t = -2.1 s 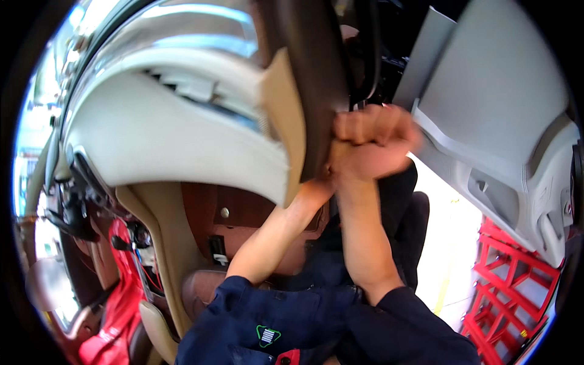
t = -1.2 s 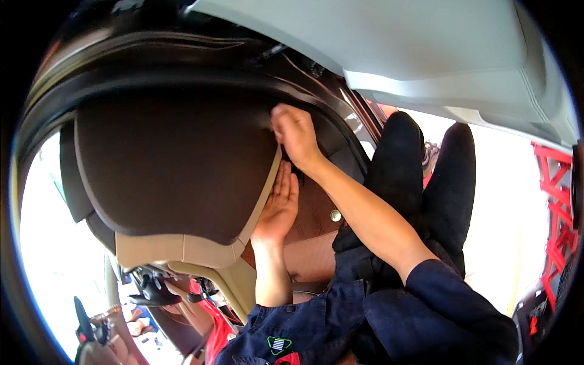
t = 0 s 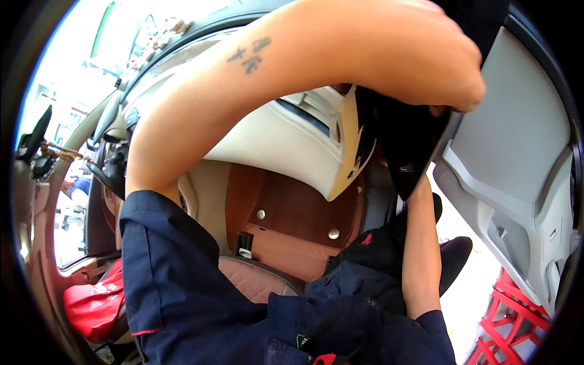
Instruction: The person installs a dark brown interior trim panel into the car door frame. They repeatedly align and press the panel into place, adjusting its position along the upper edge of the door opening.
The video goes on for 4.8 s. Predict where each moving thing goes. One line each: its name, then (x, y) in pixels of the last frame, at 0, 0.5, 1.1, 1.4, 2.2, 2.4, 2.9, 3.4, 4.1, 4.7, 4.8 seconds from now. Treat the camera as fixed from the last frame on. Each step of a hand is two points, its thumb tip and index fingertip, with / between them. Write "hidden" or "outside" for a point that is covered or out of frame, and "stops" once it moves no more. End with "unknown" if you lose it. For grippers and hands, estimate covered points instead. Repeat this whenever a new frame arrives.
dark brown trim panel: (415, 132) (429, 129) (427, 136) (416, 130) (423, 126) (425, 126) (418, 119) (412, 95) (414, 75) (380, 70) (378, 73)
right hand: (401, 130)/(393, 117) (410, 140)/(393, 129) (414, 145)/(403, 133) (409, 156)/(401, 142) (410, 179)/(410, 160) (396, 202)/(403, 173) (405, 178)/(410, 167) (404, 180)/(420, 147) (392, 183)/(419, 166) (360, 176)/(395, 166) (359, 173)/(391, 163)

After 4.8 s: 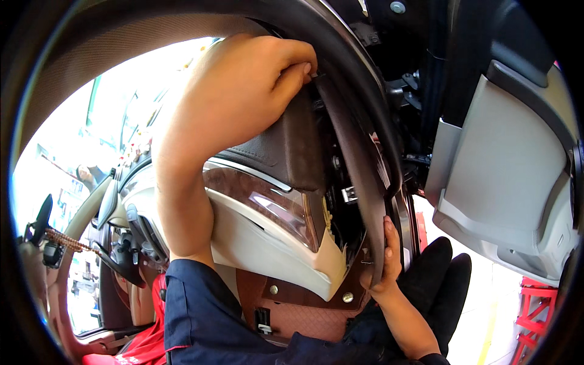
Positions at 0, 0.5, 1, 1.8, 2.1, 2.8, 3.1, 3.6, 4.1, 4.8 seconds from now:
dark brown trim panel: (358, 169) (350, 170) (355, 175) (360, 178) (358, 178) (343, 141) (347, 141) (339, 152) (342, 171) (344, 137)
left hand: (295, 65)/(299, 67) (316, 73)/(313, 69) (386, 60)/(333, 70) (372, 111)/(316, 123) (360, 124)/(318, 132) (354, 256)/(347, 227) (364, 246)/(349, 226) (381, 256)/(351, 222) (374, 262)/(351, 240) (340, 259)/(346, 225)
right hand: (358, 255)/(385, 248) (343, 266)/(369, 247) (350, 259)/(377, 241) (358, 263)/(374, 237) (346, 291)/(375, 229) (349, 256)/(362, 213) (384, 252)/(381, 196) (433, 86)/(401, 142) (317, 155)/(317, 111) (347, 285)/(369, 206)

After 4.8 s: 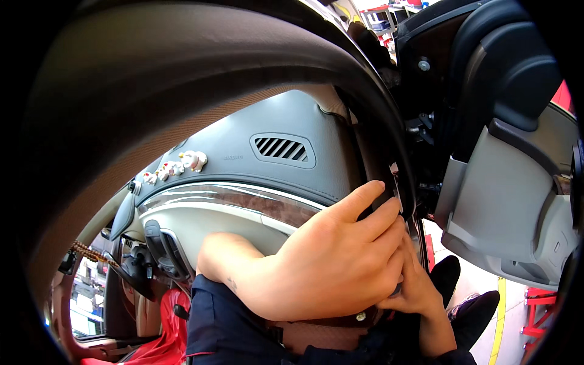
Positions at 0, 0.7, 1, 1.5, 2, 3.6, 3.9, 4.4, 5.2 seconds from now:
dark brown trim panel: (374, 173) (393, 182) (400, 191) (420, 203) (413, 204) (393, 200) (389, 201) (380, 201) (406, 194)
left hand: (377, 271)/(381, 244) (394, 271)/(403, 235) (400, 278)/(415, 242) (404, 307)/(430, 271) (401, 305)/(425, 271) (423, 297)/(427, 283) (409, 299)/(416, 279) (399, 294)/(412, 280) (315, 134)/(351, 119)
right hand: (370, 298)/(392, 230) (410, 272)/(417, 229) (421, 285)/(427, 240) (442, 289)/(449, 247) (436, 274)/(435, 232) (396, 259)/(398, 227) (396, 264)/(401, 233) (383, 266)/(392, 235) (421, 276)/(426, 224)

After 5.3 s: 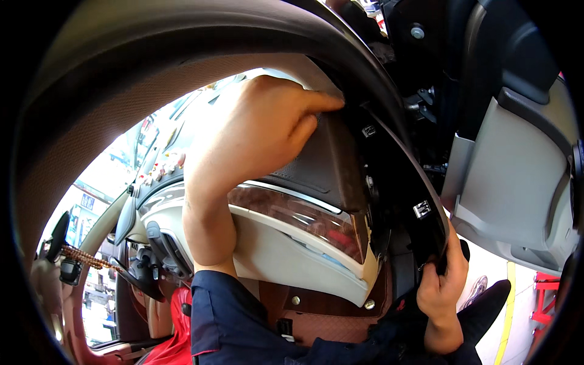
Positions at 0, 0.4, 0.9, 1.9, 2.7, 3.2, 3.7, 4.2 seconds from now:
dark brown trim panel: (415, 181) (410, 184) (412, 178) (386, 178) (372, 181) (383, 195) (394, 196) (376, 201)
left hand: (299, 114)/(340, 94) (305, 111)/(345, 99) (305, 106)/(327, 102) (314, 103)/(327, 98) (344, 61)/(384, 61) (384, 118)/(363, 127) (368, 130)/(372, 125) (371, 140)/(355, 138)
right hand: (434, 268)/(437, 212) (447, 277)/(443, 217) (462, 274)/(451, 207) (410, 264)/(408, 209) (390, 261)/(384, 215) (388, 257)/(384, 214) (410, 261)/(405, 207) (383, 264)/(384, 215)

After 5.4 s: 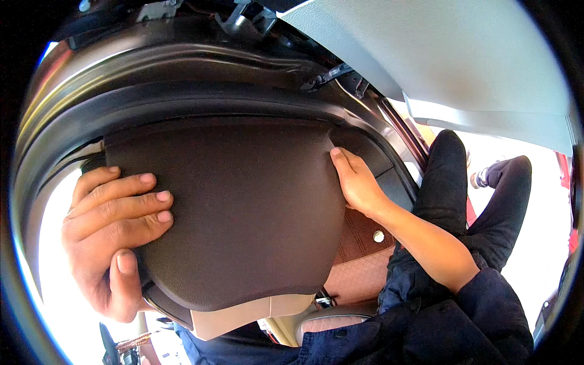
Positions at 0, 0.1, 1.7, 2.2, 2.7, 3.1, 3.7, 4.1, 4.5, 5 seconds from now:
dark brown trim panel: (237, 205) (235, 211) (274, 139) (252, 181) (293, 120) (279, 104) (252, 173) (248, 182) (228, 212) (148, 224)
left hand: (130, 262)/(146, 231) (128, 266)/(145, 234) (148, 298)/(128, 211) (139, 269)/(122, 184) (122, 268)/(113, 185) (106, 229)/(98, 134) (117, 238)/(118, 215) (119, 239)/(144, 206) (118, 243)/(146, 212) (46, 188)/(83, 171)
right hand: (331, 150)/(324, 160) (331, 151)/(325, 161) (335, 136)/(324, 121) (331, 141)/(322, 126) (331, 132)/(313, 121) (336, 128)/(325, 142) (325, 136)/(314, 126) (326, 139)/(319, 124) (297, 192)/(281, 149) (225, 316)/(176, 187)

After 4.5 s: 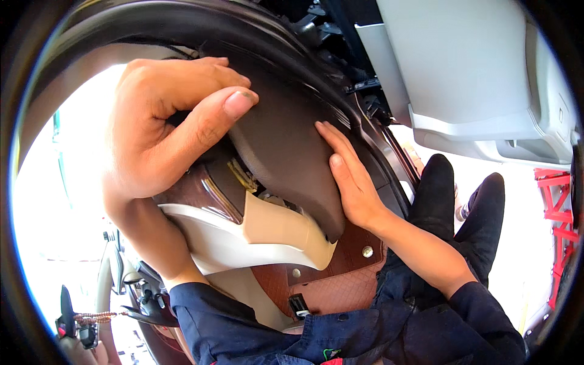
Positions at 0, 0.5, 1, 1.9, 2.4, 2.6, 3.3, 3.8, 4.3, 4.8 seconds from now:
dark brown trim panel: (287, 146) (251, 103) (259, 96) (242, 85) (240, 106) (281, 144) (288, 157) (296, 148) (304, 151) (284, 135)
left hand: (227, 95)/(238, 104) (166, 26)/(177, 57) (192, 40)/(184, 59) (186, 85)/(206, 81) (192, 77)/(203, 82) (231, 112)/(233, 101) (213, 123)/(235, 123) (218, 145)/(231, 144) (226, 126)/(239, 132) (239, 153)/(249, 147)
right hand: (333, 158)/(321, 127) (275, 224)/(261, 105) (270, 223)/(249, 107) (315, 35)/(301, 130) (498, 52)/(473, 111) (390, 102)/(369, 143) (384, 122)/(373, 153) (380, 149)/(372, 118) (365, 152)/(353, 145) (342, 106)/(347, 142)

